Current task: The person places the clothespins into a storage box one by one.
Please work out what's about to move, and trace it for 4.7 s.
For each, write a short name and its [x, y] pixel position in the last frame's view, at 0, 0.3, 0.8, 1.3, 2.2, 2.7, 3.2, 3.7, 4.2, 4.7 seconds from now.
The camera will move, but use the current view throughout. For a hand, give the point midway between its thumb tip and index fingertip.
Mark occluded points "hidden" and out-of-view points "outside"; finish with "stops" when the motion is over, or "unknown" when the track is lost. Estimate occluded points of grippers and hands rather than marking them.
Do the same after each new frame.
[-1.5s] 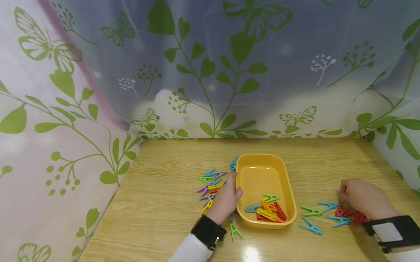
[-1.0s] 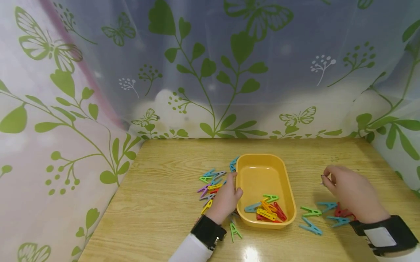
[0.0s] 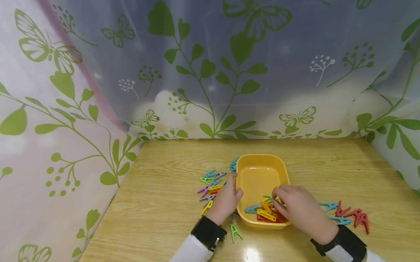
blue clothespin: [329, 207] [329, 207] [329, 207] [329, 207] [329, 207] hidden hidden hidden hidden [294, 190]
right hand: [269, 198] [269, 203] [268, 207] [272, 203] [307, 192] [312, 198] [313, 199] [313, 196] [308, 187] [285, 181]

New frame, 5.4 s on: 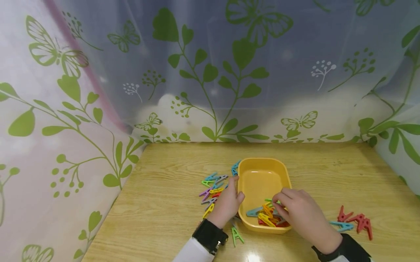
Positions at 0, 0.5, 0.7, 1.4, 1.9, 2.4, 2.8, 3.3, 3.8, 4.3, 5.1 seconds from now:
green clothespin: [312, 217] [312, 217] [312, 217] [312, 217] [312, 217] [312, 217] hidden hidden hidden [304, 195] [283, 206]
right hand: [267, 201] [272, 206] [273, 208] [277, 202] [295, 194] [299, 205] [297, 209] [297, 209] [299, 204] [295, 187] [277, 199]

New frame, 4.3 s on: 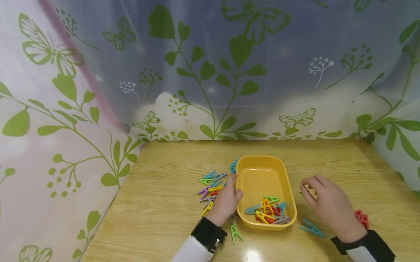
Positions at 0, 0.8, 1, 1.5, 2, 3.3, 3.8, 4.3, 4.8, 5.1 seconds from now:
green clothespin: [302, 192] [281, 204] [278, 206] [278, 209] hidden [285, 208] stops
right hand: [294, 184] [275, 196] [271, 199] [274, 203] [273, 206] [310, 186] [328, 193] [333, 199] stops

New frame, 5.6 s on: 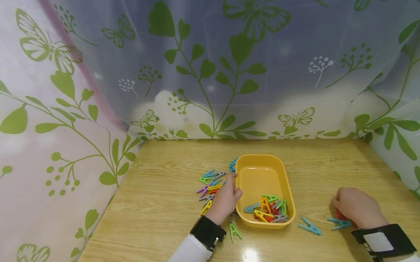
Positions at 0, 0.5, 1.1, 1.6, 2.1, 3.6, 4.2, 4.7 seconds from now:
red clothespin: [340, 213] [328, 201] [298, 204] [269, 208] [268, 214] [266, 215] [268, 210] [268, 210]
right hand: [330, 200] [318, 188] [279, 186] [263, 202] [264, 207] [262, 211] [294, 193] [321, 188]

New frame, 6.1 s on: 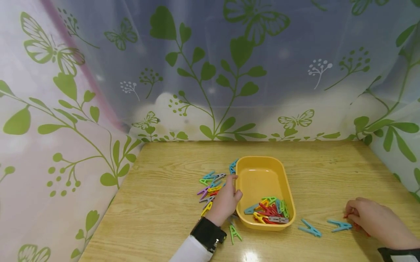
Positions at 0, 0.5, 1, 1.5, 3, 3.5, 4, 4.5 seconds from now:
red clothespin: [350, 214] [347, 213] [343, 203] [323, 191] [273, 209] [270, 210] [271, 210] [274, 210]
right hand: [340, 211] [338, 212] [334, 201] [316, 187] [272, 209] [271, 210] [272, 210] [274, 208]

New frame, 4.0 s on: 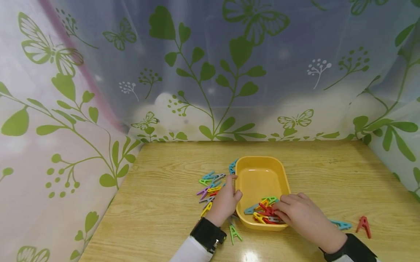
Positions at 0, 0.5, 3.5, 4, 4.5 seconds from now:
red clothespin: [363, 225] [363, 225] hidden hidden [360, 216]

